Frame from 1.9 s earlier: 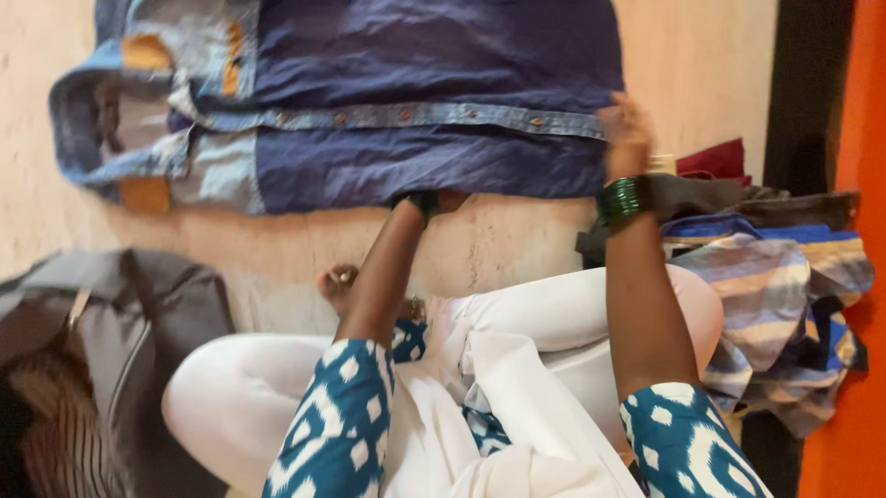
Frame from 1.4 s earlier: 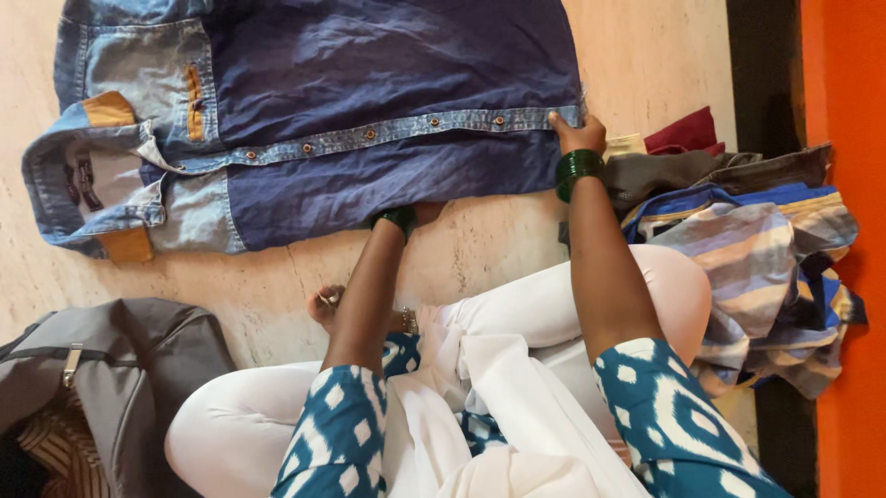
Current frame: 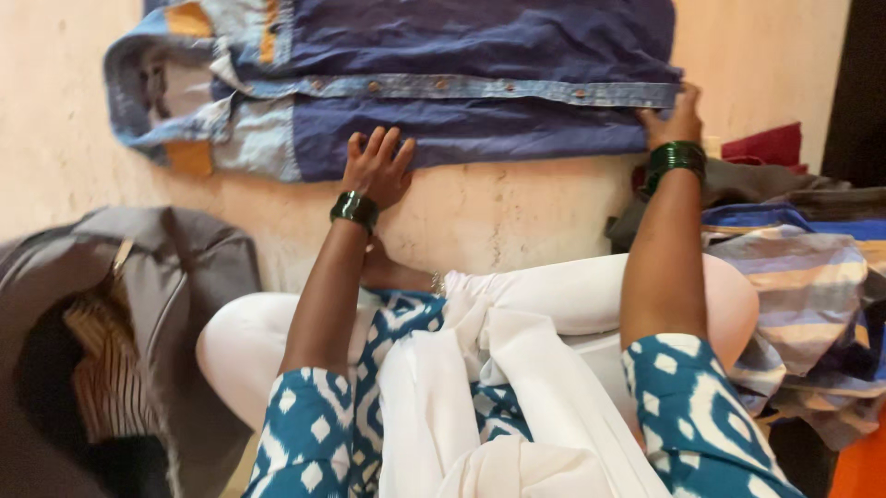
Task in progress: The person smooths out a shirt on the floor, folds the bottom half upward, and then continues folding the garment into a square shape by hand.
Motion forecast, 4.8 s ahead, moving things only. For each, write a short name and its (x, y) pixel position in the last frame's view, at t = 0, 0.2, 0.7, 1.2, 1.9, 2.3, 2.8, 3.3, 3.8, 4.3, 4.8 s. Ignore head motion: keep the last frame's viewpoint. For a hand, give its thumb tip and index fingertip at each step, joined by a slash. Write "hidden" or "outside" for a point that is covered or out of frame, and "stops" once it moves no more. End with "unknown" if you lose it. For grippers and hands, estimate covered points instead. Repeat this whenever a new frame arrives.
navy and denim button-up shirt: (408, 66) (419, 66) (431, 60) (422, 54) (413, 54) (414, 63) (414, 80) (417, 80) (384, 79) (398, 59) (387, 69)
left hand: (411, 171)/(411, 139) (391, 178)/(389, 145) (358, 165)/(388, 129) (364, 138)/(351, 108) (364, 129)/(325, 96) (378, 143)/(334, 105) (229, 170)/(188, 138) (233, 144)/(205, 153) (206, 145)/(198, 137) (217, 131)/(212, 137) (182, 143)/(170, 157)
right hand: (638, 110)/(684, 81) (647, 121)/(705, 89) (484, 181)/(494, 134) (492, 155)/(497, 130) (450, 125)/(456, 83) (458, 124)/(463, 83) (442, 168)/(445, 139) (285, 146)/(293, 104) (266, 116)/(271, 106) (254, 137)/(273, 132) (266, 128)/(255, 113)

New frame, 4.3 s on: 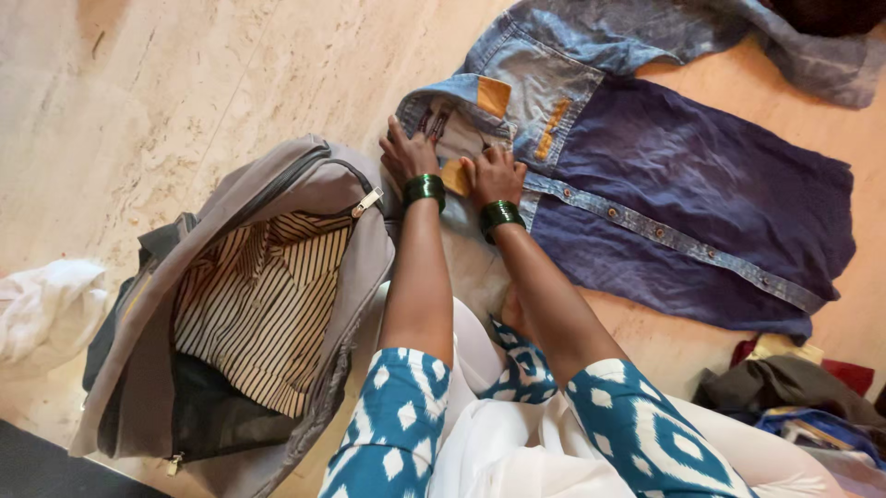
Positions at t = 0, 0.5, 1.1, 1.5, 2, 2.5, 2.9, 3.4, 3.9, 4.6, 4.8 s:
navy and denim button-up shirt: (637, 180) (628, 182) (627, 181) (625, 182) (627, 182) (625, 179) (617, 181) (612, 173) (609, 187) (624, 194) (624, 193)
left hand: (432, 137)/(421, 138) (394, 128)/(374, 132) (479, 157)/(463, 146) (462, 142)/(455, 137) (459, 161)/(448, 155) (447, 126)/(431, 123) (478, 167)/(448, 131) (485, 150)/(468, 109) (482, 157)/(470, 115) (486, 170)/(472, 124) (486, 172)/(470, 126)
right hand: (464, 161)/(475, 164) (489, 164)/(492, 149) (504, 133)/(519, 123) (484, 154)/(485, 144) (475, 152)/(483, 147) (463, 171)/(472, 155) (463, 172)/(464, 143) (459, 173)/(464, 137) (480, 174)/(474, 145) (676, 253)/(707, 237) (688, 258)/(723, 244)

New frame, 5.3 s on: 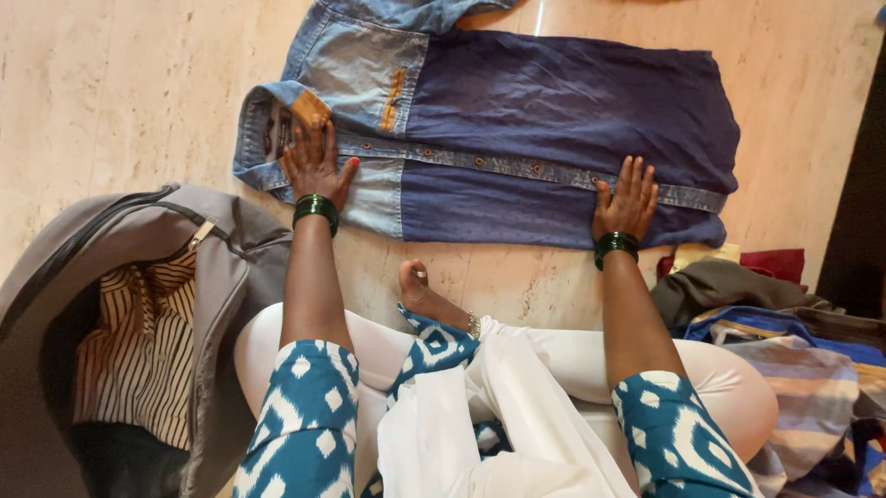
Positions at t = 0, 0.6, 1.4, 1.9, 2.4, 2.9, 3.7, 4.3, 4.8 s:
navy and denim button-up shirt: (498, 138) (496, 151) (502, 147) (490, 148) (488, 147) (490, 163) (514, 169) (519, 167) (512, 173)
left hand: (357, 163)/(327, 122) (358, 175)/(330, 132) (348, 97)/(354, 92) (329, 57)/(336, 46) (323, 45)/(325, 42) (311, 70)/(316, 77) (327, 129)/(322, 127) (320, 129)/(314, 126) (322, 124)/(312, 123)
right hand: (601, 181)/(631, 158) (595, 206)/(628, 183) (647, 144)/(651, 127) (630, 130)/(639, 102) (640, 118)/(654, 115) (670, 141)/(671, 138) (714, 150)/(754, 136) (735, 149)/(755, 121) (721, 174)/(711, 166)

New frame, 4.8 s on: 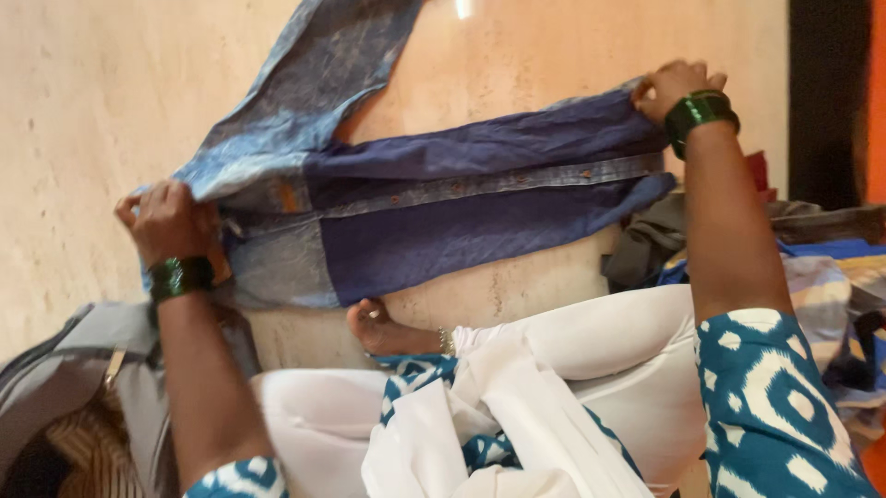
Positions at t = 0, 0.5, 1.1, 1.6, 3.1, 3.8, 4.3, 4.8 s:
navy and denim button-up shirt: (418, 187) (414, 197) (406, 201) (407, 193) (413, 199) (408, 198) (414, 190) (408, 185)
left hand: (199, 203)/(186, 207) (230, 189)/(219, 182) (207, 181)/(195, 176) (207, 200)/(195, 208) (216, 231)/(202, 234) (196, 229)/(190, 232) (192, 229)/(178, 236) (183, 224)/(168, 230)
right hand: (640, 114)/(629, 107) (395, 63)/(385, 52) (450, 112)/(451, 107) (547, 104)/(531, 85) (583, 99)/(576, 99) (630, 122)/(609, 106) (606, 72)/(599, 63) (583, 60)/(590, 53)

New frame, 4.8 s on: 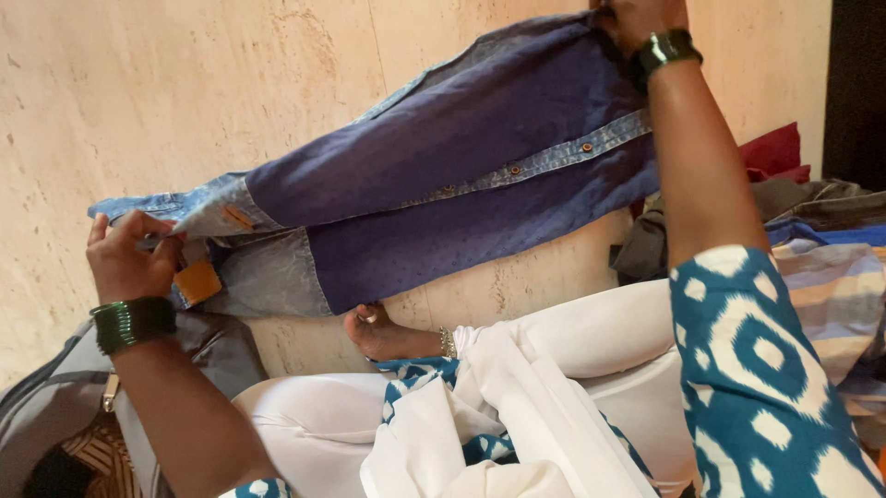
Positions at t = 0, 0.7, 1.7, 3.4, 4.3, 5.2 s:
navy and denim button-up shirt: (404, 180) (403, 171) (406, 191) (388, 136) (402, 134) (420, 121)
left hand: (176, 236)/(161, 245) (156, 215)/(153, 211) (189, 232)/(195, 236) (227, 94)/(191, 61) (378, 107)/(333, 63) (374, 122)/(347, 71)
right hand: (598, 22)/(605, 12) (636, 23)/(643, 11) (606, 118)/(609, 121) outside (542, 23)/outside unknown

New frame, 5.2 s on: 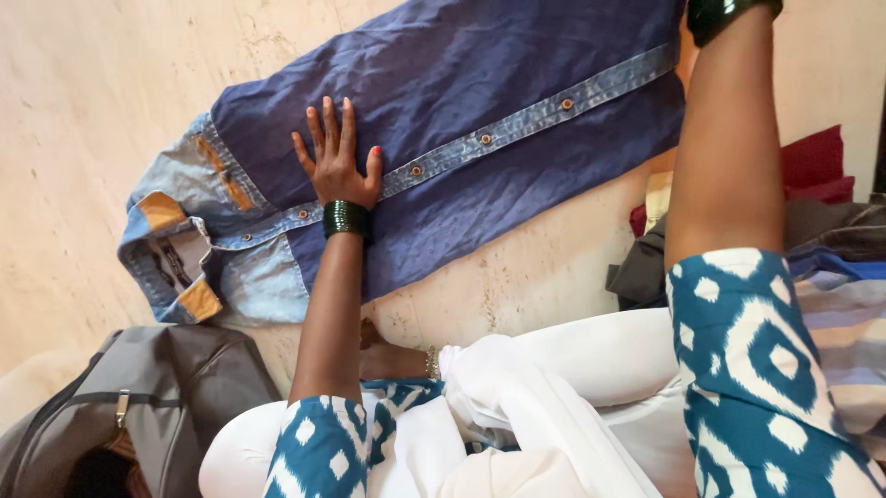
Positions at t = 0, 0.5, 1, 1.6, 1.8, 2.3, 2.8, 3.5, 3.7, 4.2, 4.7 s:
navy and denim button-up shirt: (422, 145) (413, 152) (415, 147) (409, 169) (414, 167) (415, 163) (411, 151) (409, 121) (381, 140) (407, 139) (357, 149)
left hand: (376, 150)/(344, 103) (378, 149)/(342, 101) (389, 138)/(324, 95) (388, 161)/(331, 124) (338, 175)/(287, 141) (275, 172)/(217, 159) (194, 220)/(169, 200) (375, 267)/(362, 245) (343, 309)/(369, 273) (346, 272)/(345, 267) (319, 249)/(268, 245)

